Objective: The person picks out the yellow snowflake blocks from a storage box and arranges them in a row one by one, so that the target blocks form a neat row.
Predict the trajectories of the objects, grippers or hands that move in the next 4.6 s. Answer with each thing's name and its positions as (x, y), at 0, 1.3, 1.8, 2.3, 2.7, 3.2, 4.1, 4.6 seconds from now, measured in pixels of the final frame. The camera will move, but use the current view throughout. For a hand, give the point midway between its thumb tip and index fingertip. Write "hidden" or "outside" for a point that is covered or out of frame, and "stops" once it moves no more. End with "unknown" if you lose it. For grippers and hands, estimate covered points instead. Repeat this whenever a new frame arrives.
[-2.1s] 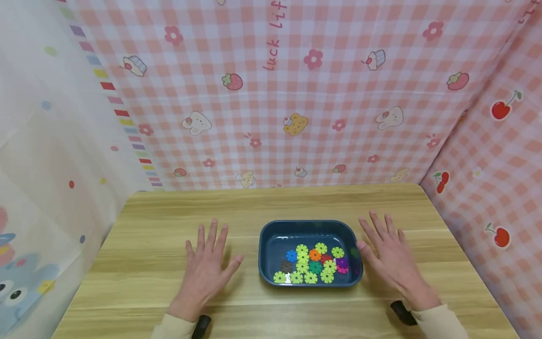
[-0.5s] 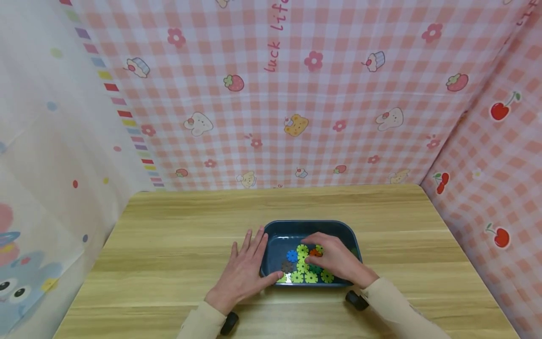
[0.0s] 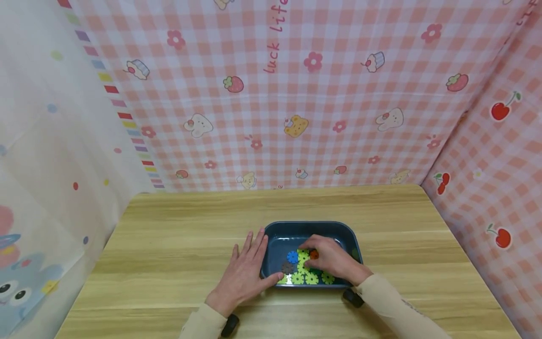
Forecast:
yellow snowflake block: (304, 259) (305, 255) (309, 277) (303, 309) (297, 323) (292, 328) stops
right hand: (298, 253) (301, 254) (303, 276) (295, 306) (290, 320) (286, 324) stops

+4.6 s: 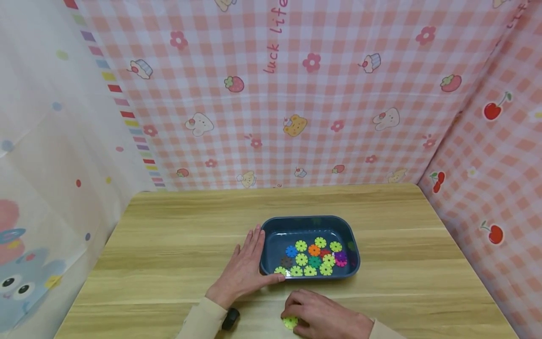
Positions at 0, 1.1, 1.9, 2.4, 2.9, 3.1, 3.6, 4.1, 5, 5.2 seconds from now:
yellow snowflake block: (280, 271) (280, 271) (280, 271) (280, 271) (280, 272) (280, 272) (282, 271) (285, 262) (300, 277) (304, 281)
right hand: (284, 319) (282, 264) (276, 265) (275, 268) (276, 269) (277, 268) (278, 266) (282, 256) (297, 269) (300, 272)

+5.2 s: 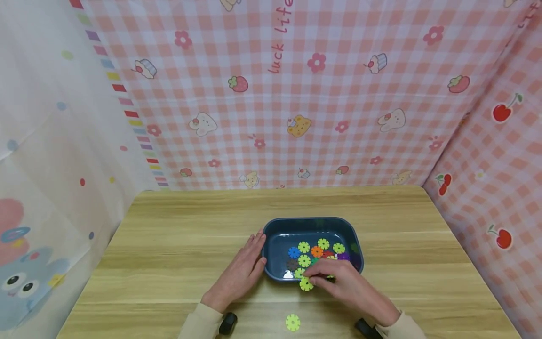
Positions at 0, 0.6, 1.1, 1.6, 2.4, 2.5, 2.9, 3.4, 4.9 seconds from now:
yellow snowflake block: (307, 283) (313, 308) (311, 318) stops
right hand: (303, 274) (308, 296) (307, 306) (305, 307) (310, 300) (313, 294) (325, 268) (325, 250) (302, 230)

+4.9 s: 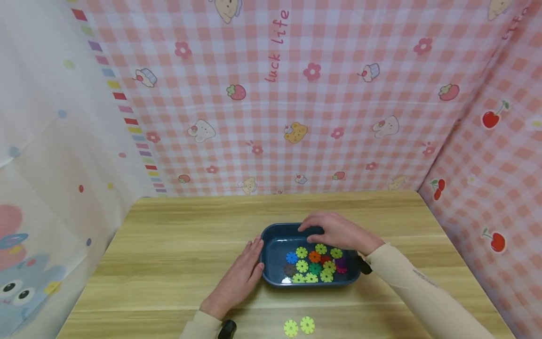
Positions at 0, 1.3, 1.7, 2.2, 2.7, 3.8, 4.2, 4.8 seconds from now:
yellow snowflake block: (302, 252) (301, 252) (302, 252) (303, 253) (303, 254) (305, 236) (316, 238) (327, 266)
right hand: (299, 235) (296, 250) (296, 251) (298, 250) (298, 252) (298, 232) (310, 232) (322, 257)

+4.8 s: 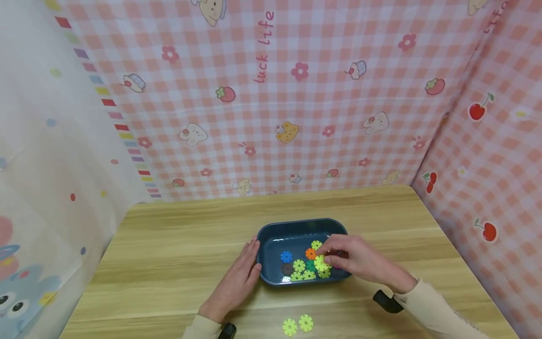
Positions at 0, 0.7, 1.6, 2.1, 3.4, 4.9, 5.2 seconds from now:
yellow snowflake block: (322, 263) (328, 300) (323, 315) (323, 319) stops
yellow snowflake block: (332, 249) (332, 249) (332, 249) (332, 249) (332, 249) (302, 252) (302, 250)
right hand: (316, 254) (322, 288) (317, 301) (316, 303) (318, 260) (296, 246) (299, 243)

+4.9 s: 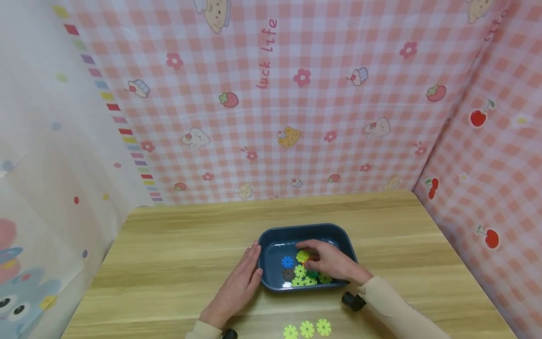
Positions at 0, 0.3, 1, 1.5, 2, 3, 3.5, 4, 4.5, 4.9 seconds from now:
yellow snowflake block: (303, 256) (303, 255) (303, 256) (303, 255) (304, 249) (316, 254) (325, 274) (333, 292) (335, 306) (337, 313)
right hand: (297, 251) (301, 247) (298, 253) (299, 252) (299, 246) (309, 252) (318, 271) (326, 287) (327, 299) (328, 307)

